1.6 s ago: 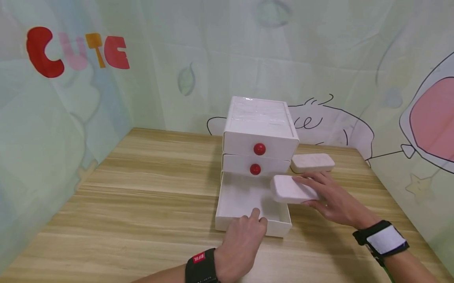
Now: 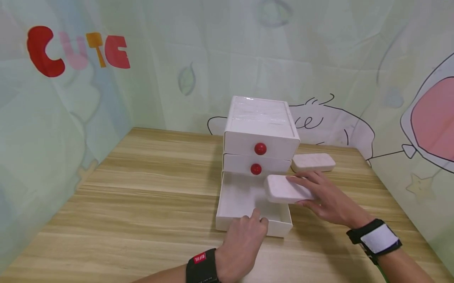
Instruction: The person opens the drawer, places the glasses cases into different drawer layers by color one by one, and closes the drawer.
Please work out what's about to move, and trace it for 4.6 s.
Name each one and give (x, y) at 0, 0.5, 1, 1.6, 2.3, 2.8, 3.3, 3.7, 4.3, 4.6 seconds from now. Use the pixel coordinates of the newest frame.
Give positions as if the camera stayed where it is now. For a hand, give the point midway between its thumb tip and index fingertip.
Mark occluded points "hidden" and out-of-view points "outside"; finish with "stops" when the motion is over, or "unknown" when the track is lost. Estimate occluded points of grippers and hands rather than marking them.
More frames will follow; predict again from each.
pale pink glasses case: (292, 189) (289, 189) (286, 189) (282, 190) (277, 189) (274, 188) (269, 188) (267, 188) (262, 187) (260, 187)
right hand: (284, 190) (281, 190) (278, 191) (275, 192) (270, 191) (266, 191) (262, 190) (260, 190) (255, 190) (253, 189)

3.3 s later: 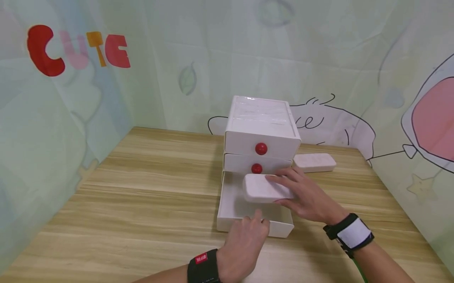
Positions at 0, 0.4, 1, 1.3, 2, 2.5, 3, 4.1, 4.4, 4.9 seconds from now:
pale pink glasses case: (270, 188) (267, 188) (263, 187) (261, 187) (255, 189) (252, 191) (251, 191) (249, 193) stops
right hand: (263, 190) (261, 190) (256, 190) (254, 189) (247, 191) (244, 193) (243, 193) (242, 195) stops

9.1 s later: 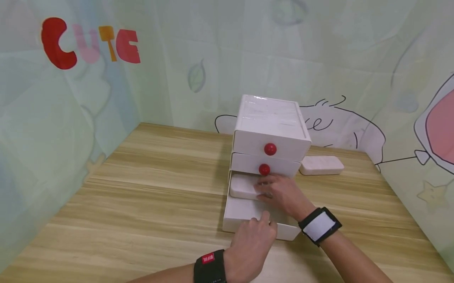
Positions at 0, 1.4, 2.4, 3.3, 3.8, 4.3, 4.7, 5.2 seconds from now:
right hand: (247, 192) (249, 186) (249, 185) (265, 184) (283, 180) (290, 177) (293, 176) (295, 171)

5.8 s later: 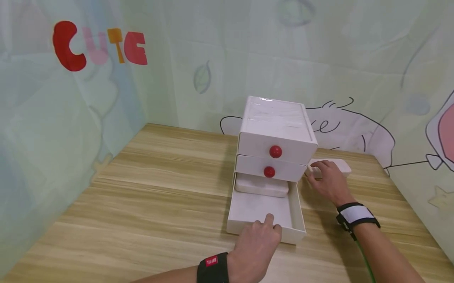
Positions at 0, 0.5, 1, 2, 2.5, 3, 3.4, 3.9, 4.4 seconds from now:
right hand: (302, 169) (303, 168) (303, 168) (308, 168) (309, 169) (311, 170) (312, 171) (317, 172) (318, 173)

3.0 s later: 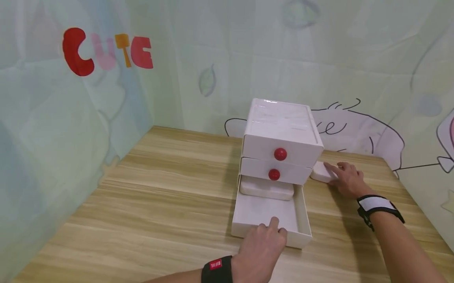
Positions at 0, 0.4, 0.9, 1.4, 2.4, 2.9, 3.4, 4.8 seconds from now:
pale pink glasses case: (334, 173) (333, 174) (337, 176) (337, 177) (336, 181) (333, 182) (333, 184) (335, 195)
right hand: (317, 172) (318, 173) (323, 174) (324, 176) (321, 181) (319, 182) (318, 184) (321, 195)

